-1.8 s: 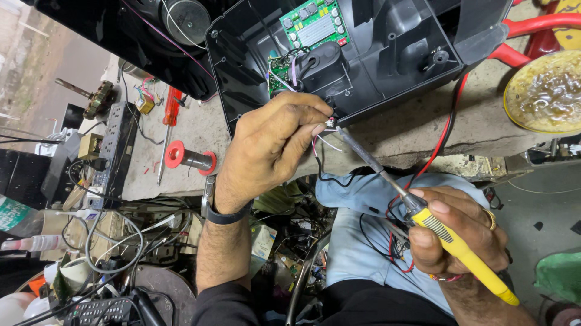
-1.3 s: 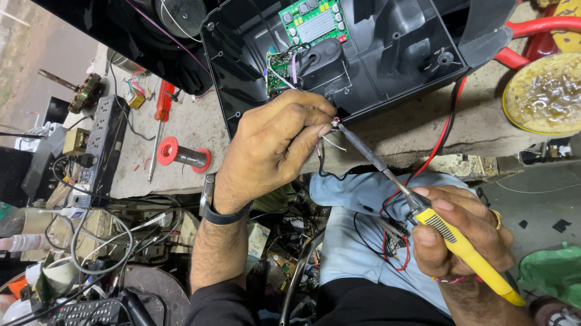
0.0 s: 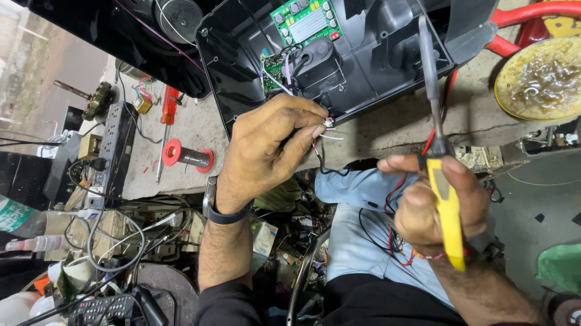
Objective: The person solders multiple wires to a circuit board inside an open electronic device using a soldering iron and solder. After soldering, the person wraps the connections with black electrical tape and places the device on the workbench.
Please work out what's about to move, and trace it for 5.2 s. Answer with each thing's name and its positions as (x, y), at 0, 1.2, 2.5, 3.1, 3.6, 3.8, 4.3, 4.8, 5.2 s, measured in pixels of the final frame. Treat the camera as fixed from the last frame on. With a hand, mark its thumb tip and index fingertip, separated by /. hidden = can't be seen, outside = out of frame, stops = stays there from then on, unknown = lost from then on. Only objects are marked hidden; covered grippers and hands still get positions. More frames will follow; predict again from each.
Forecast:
yellow soldering iron: (439, 170) (509, 202) (457, 208) (421, 204) (443, 215) (447, 217) (412, 217) stops
thin wire bundle with small connector: (327, 123) (309, 130) (311, 139) stops
left hand: (320, 127)/(317, 122) (303, 128)/(291, 136) (306, 140)/(295, 146) stops
right hand: (402, 175)/(455, 157) (468, 196)/(547, 181) (473, 235)/(479, 202) (421, 219)/(440, 194) (440, 229)/(468, 203) (449, 230)/(477, 205) (409, 223)/(430, 200) (410, 223)/(431, 197) (412, 227)/(435, 199)

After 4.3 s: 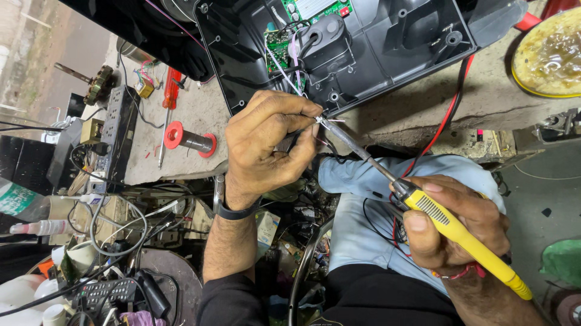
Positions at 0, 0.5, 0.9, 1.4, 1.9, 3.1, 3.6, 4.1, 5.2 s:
yellow soldering iron: (423, 203) (423, 199) (427, 201) (422, 200) (437, 194) hidden hidden outside hidden
thin wire bundle with small connector: (320, 120) (319, 120) (319, 120) (320, 120) (318, 119) (319, 119) (315, 114) (312, 117) (334, 109)
left hand: (314, 121)/(305, 126) (314, 122)/(304, 127) (314, 121)/(306, 125) (313, 123)/(305, 127) (314, 121)/(305, 126) (311, 121)/(306, 125) (308, 118)/(305, 117) (308, 120)/(298, 112) (320, 121)/(320, 111)
right hand: (420, 209)/(442, 185) (421, 210)/(444, 183) (423, 214)/(447, 185) (418, 210)/(440, 182) (437, 209)/(464, 187) unknown

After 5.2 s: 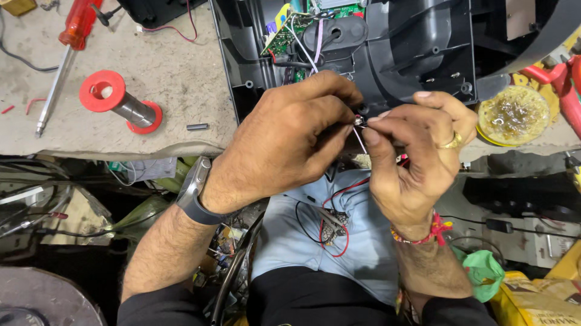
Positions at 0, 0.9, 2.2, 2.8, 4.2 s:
thin wire bundle with small connector: (358, 121) (358, 126) (352, 113) (374, 72) outside
left hand: (344, 130)/(348, 120) (347, 131)/(344, 129) (340, 113)/(336, 103) (361, 95)/(350, 77) outside
right hand: (366, 126)/(375, 123) (359, 132)/(367, 132) (356, 120)/(409, 75) (384, 76)/(435, 32) outside

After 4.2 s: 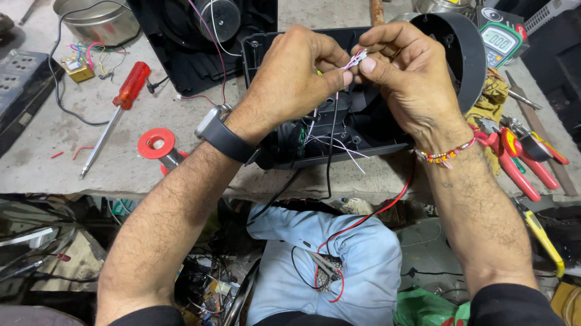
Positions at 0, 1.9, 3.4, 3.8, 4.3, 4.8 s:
thin wire bundle with small connector: (355, 61) (345, 65) (346, 69) (338, 73) (339, 78) (322, 61)
black electrical tape roll: (536, 148) (536, 148) (536, 148) (536, 148) (536, 148) (481, 125)
left hand: (352, 72)/(349, 62) (297, 42)/(295, 36) (336, 72)/(326, 71) (335, 76)/(329, 70) (301, 87)/(305, 84) (303, 74)/(300, 68)
right hand: (365, 61)/(365, 39) (365, 63)/(368, 68) (351, 77)/(357, 59) (346, 77)/(352, 67) (351, 87)/(373, 49) (522, 156)/(537, 153)

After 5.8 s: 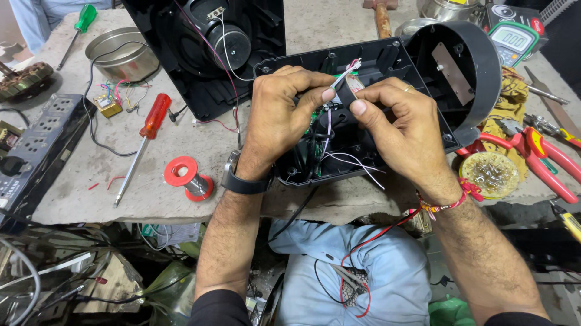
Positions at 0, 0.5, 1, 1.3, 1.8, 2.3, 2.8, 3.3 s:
thin wire bundle with small connector: (346, 72) (346, 72) (350, 86) (353, 96) (357, 94) (351, 90) (357, 92) (335, 111)
black electrical tape roll: (350, 90) (347, 91) (352, 96) (355, 102) (353, 99) (352, 96) (350, 73) (344, 89)
left hand: (333, 91)/(333, 76) (334, 84)/(330, 82) (330, 85)/(328, 86) (337, 93)/(332, 94) (340, 94)/(339, 85) (333, 92)/(330, 87) (336, 99)/(341, 92) (332, 105)/(319, 76)
right hand: (355, 105)/(357, 102) (346, 107)/(349, 101) (337, 100)/(338, 91) (344, 106)/(357, 81) (347, 98)/(359, 92) (340, 106)/(353, 82) (357, 99)/(357, 55) (353, 112)/(358, 69)

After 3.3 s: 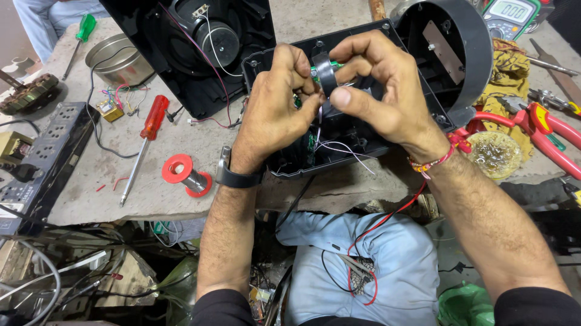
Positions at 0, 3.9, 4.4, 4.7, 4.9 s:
thin wire bundle with small connector: (322, 98) hidden hidden hidden (321, 50)
black electrical tape roll: (325, 74) hidden hidden hidden (351, 24)

